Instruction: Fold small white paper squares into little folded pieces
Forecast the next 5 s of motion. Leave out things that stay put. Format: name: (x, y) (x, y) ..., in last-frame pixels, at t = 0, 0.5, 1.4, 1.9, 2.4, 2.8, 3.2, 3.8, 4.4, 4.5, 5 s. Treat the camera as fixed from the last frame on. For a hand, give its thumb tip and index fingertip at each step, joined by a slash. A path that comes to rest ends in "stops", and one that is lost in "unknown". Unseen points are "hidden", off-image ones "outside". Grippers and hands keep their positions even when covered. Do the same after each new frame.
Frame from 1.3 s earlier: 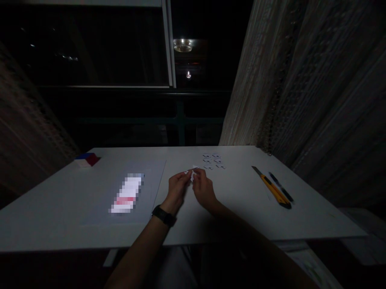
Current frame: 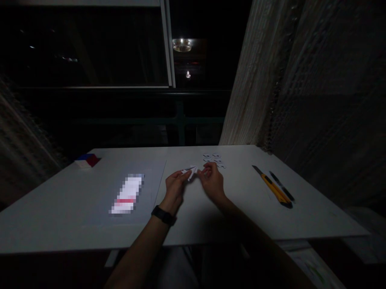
small white folded paper: (192, 172) (199, 174) (198, 171) (192, 173) (192, 171) (192, 171) (196, 179) (196, 181) stops
left hand: (193, 173)/(189, 172) (200, 179)/(197, 175) (199, 177)/(196, 174) (195, 175)/(190, 171) (194, 173)/(189, 167) (192, 170)/(190, 168) (195, 173)/(193, 171) (197, 175)/(197, 174) stops
right hand: (199, 172)/(204, 166) (200, 180)/(200, 171) (200, 176)/(200, 168) (196, 178)/(197, 170) (196, 177)/(198, 170) (194, 178)/(196, 171) (201, 167)/(199, 167) (197, 173)/(198, 177) (196, 173)/(193, 169) stops

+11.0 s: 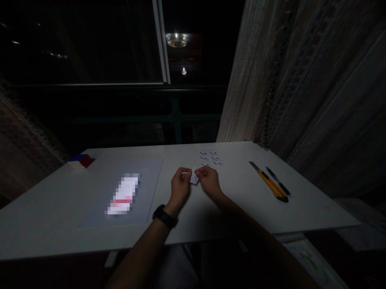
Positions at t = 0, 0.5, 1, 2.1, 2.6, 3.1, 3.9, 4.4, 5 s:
left hand: (192, 172)/(191, 173) (191, 171)/(188, 171) (194, 174)/(190, 173) (195, 174)/(193, 172) (200, 178)/(193, 170) (199, 177)/(193, 171) (202, 183)/(196, 173) (201, 181)/(195, 171) (199, 181)/(192, 168)
right hand: (196, 172)/(196, 174) (194, 174)/(195, 174) (192, 180)/(198, 182) (192, 178)/(198, 181) (196, 170)/(199, 176) (195, 171)/(201, 178) (193, 176)/(196, 180) (194, 174)/(196, 179) (193, 175)/(193, 174)

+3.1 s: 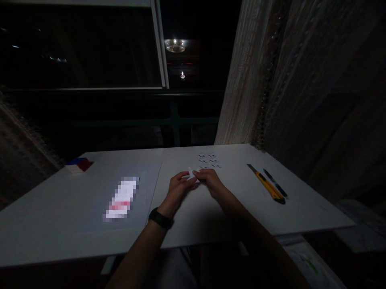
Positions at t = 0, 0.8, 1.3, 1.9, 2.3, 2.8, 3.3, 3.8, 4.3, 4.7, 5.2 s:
left hand: (197, 180)/(192, 174) (200, 186)/(194, 176) (199, 184)/(193, 174) (197, 183)/(190, 170) (186, 171)/(190, 176) (188, 172)/(186, 181) (190, 173)/(190, 177) (190, 173)/(192, 175) (191, 175)/(191, 176) (191, 176)/(191, 176) (193, 178)/(193, 176)
right hand: (193, 173)/(199, 180) (191, 179)/(195, 182) (192, 176)/(194, 182) (191, 178)/(191, 176) (189, 181)/(187, 177) (189, 185)/(186, 181) (189, 186)/(187, 180) (190, 181)/(190, 175) (191, 181)/(193, 178) (190, 179)/(192, 174) (194, 174)/(196, 172)

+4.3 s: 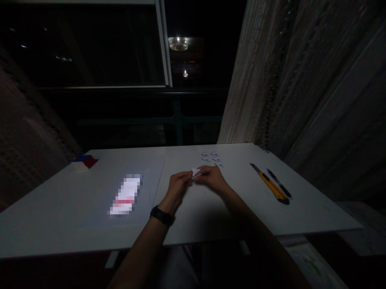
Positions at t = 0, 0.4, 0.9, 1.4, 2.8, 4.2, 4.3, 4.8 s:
left hand: (194, 173)/(194, 174) (194, 175)/(194, 174) (196, 176)/(196, 175) (200, 180)/(196, 175) (197, 177)/(196, 174) (195, 175)/(193, 172) (195, 174)/(193, 172) (195, 176)/(190, 167)
right hand: (194, 179)/(196, 176) (193, 178)/(195, 172) (197, 172)/(199, 171) (197, 174)/(203, 167) (195, 180)/(194, 169) (197, 175)/(196, 174) (197, 174)/(196, 175) (197, 173)/(194, 169)

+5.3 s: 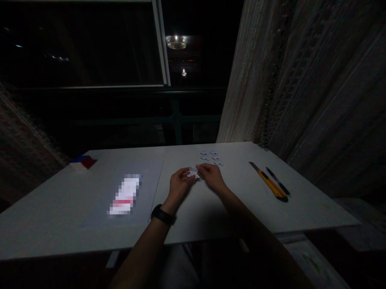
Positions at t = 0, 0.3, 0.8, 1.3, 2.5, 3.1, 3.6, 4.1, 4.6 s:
right hand: (197, 166)/(195, 170) (198, 166)/(197, 170) (195, 176)/(197, 173) (196, 175)/(197, 175) (197, 176)/(195, 171) (198, 176)/(196, 172) (197, 176)/(193, 174) (194, 178)/(193, 172) (197, 174)/(197, 171)

